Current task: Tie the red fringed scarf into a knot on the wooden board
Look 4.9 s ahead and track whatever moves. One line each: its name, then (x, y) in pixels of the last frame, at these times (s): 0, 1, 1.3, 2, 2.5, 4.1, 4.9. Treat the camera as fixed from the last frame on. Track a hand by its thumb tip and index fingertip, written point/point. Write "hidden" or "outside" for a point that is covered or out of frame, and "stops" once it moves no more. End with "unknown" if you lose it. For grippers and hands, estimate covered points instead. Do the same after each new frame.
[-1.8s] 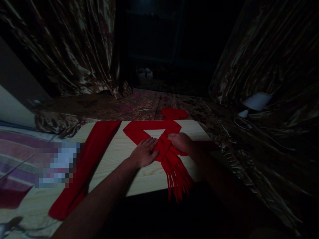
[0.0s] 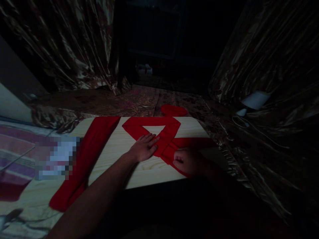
red fringed scarf: (163, 145) (167, 145) (168, 148) (169, 146) (168, 146) (161, 139) (149, 142)
left hand: (157, 147)/(159, 137) (162, 152)/(167, 139) (164, 156)/(168, 144) (164, 156)/(168, 144) (164, 153)/(167, 142) (148, 123)/(153, 127) (19, 146)/(46, 131)
right hand: (176, 160)/(174, 160) (184, 150)/(180, 143) unknown

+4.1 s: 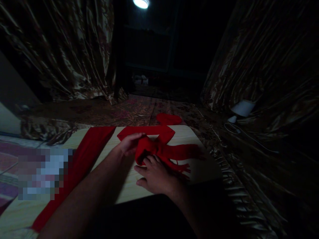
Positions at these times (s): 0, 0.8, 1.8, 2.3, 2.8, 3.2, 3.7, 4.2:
red fringed scarf: (156, 148) (144, 152) (138, 154) (144, 156) (143, 156) (143, 154) (148, 153) (150, 154)
left hand: (143, 133)/(148, 137) (12, 160)/(41, 144) unknown
right hand: (136, 184)/(135, 167) (137, 185)/(136, 169) (146, 160)/(144, 159) (147, 171)/(149, 167) (146, 167)/(149, 158) (152, 161)/(149, 159) (155, 151)/(151, 148) (154, 155)/(148, 154)

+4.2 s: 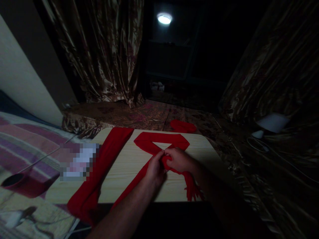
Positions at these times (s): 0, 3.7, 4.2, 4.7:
left hand: (164, 152)/(167, 152) (161, 160)/(161, 152) (161, 154)/(159, 148) (154, 152)/(149, 140)
right hand: (168, 161)/(163, 159) (184, 115)/(185, 105) (189, 207)/(176, 201) (180, 159)/(180, 158)

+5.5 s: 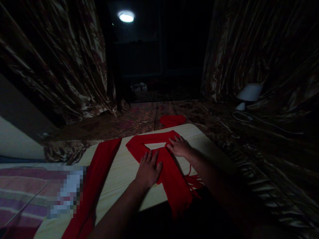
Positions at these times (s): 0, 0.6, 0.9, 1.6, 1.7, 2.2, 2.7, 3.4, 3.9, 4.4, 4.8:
left hand: (161, 162)/(158, 151) (164, 157)/(159, 148) (164, 157)/(159, 148) (152, 155)/(153, 148) (152, 157)/(152, 152) (156, 159)/(155, 155) (155, 159)/(156, 155) (151, 151)/(152, 146) (162, 158)/(162, 150) stops
right hand: (168, 145)/(170, 137) (169, 136)/(171, 131) (171, 135)/(174, 129) (171, 143)/(171, 144) (168, 148)/(171, 149) (168, 158)/(172, 155) (162, 162)/(159, 155) (171, 153)/(170, 154) (177, 173)/(175, 173) (196, 192)/(200, 197) (190, 184)/(186, 182)

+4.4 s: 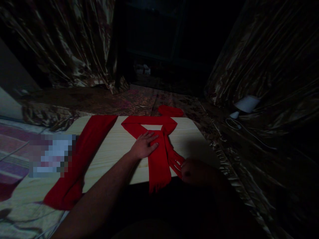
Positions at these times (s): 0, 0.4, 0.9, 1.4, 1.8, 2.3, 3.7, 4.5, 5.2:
left hand: (157, 144)/(158, 136) (157, 144)/(157, 135) (157, 144)/(157, 135) (157, 144)/(157, 136) (157, 144)/(157, 136) (157, 144)/(157, 136) (157, 144)/(157, 136) (159, 146)/(157, 135) (145, 138)/(147, 132)
right hand: (183, 177)/(187, 181) (179, 170)/(177, 167) (182, 161)/(174, 158) (184, 165)/(175, 163) (188, 169)/(185, 172) (182, 165)/(175, 162) (174, 170)/(171, 169) (177, 152)/(176, 154) (162, 159)/(166, 153)

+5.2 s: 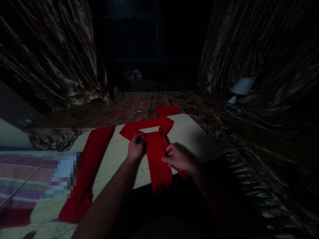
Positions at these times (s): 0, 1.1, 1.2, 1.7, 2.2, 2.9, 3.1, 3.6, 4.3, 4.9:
red fringed scarf: (155, 145) (154, 145) (155, 142) (157, 137) (155, 136) (156, 138) (156, 139) (156, 142) (155, 143) (155, 145)
left hand: (144, 142)/(144, 135) (146, 141)/(147, 136) (146, 140)/(147, 137) (156, 147)/(154, 142) (150, 144)/(152, 141) (154, 145)/(154, 145) (154, 142)/(153, 142) (151, 139)/(152, 140) (151, 137)/(149, 139) (154, 139)/(151, 139)
right hand: (163, 158)/(166, 152) (158, 154)/(157, 150) (160, 135)/(159, 135) (151, 120)/(150, 116) unknown

